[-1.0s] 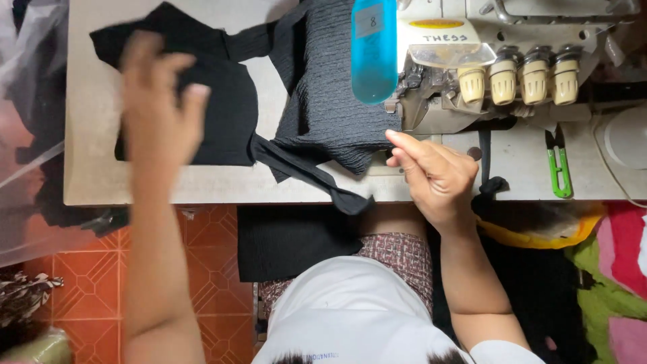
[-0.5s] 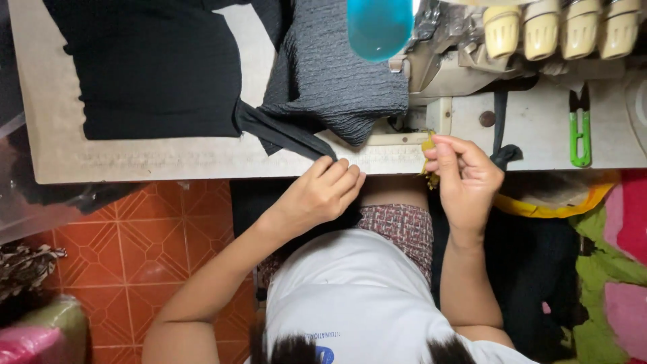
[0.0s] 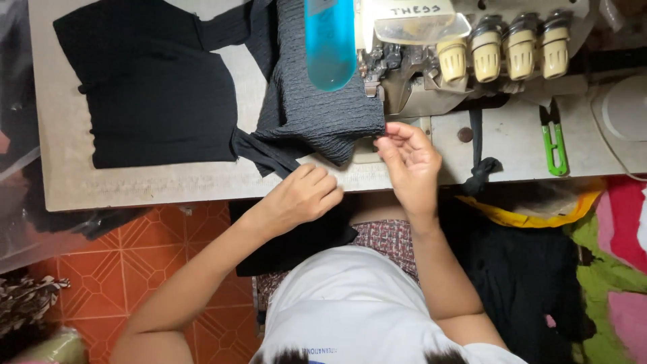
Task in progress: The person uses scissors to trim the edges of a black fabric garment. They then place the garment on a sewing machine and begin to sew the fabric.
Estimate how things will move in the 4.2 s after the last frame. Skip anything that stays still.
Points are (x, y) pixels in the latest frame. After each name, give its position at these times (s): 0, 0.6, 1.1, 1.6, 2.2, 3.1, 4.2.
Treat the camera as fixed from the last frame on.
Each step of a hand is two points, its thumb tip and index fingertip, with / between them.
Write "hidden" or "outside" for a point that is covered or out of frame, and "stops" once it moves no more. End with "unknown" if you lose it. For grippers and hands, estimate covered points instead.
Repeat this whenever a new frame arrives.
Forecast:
black garment with ribbed panel and straps: (278, 101) (280, 94) (279, 91) (279, 90) (277, 81) (275, 79) (280, 76)
left hand: (342, 193)/(330, 194) (362, 113)/(350, 117) (359, 116)/(345, 118) (351, 107)/(353, 111) (338, 91)/(354, 100) (348, 108)/(354, 95) (192, 81)/(173, 54)
right hand: (384, 137)/(387, 127) (411, 130)/(374, 138) (417, 128)/(371, 137) (380, 138)/(373, 141) (378, 134)/(370, 146) (378, 116)/(384, 144) (345, 237)/(353, 242)

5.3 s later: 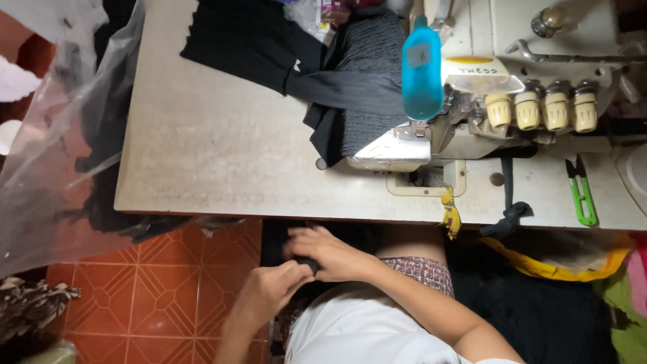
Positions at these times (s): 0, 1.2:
plain black fabric piece: (301, 258) (378, 173)
left hand: (300, 271)/(303, 272) (409, 152)/(406, 131)
right hand: (297, 277)/(293, 252) (404, 243)/(410, 237)

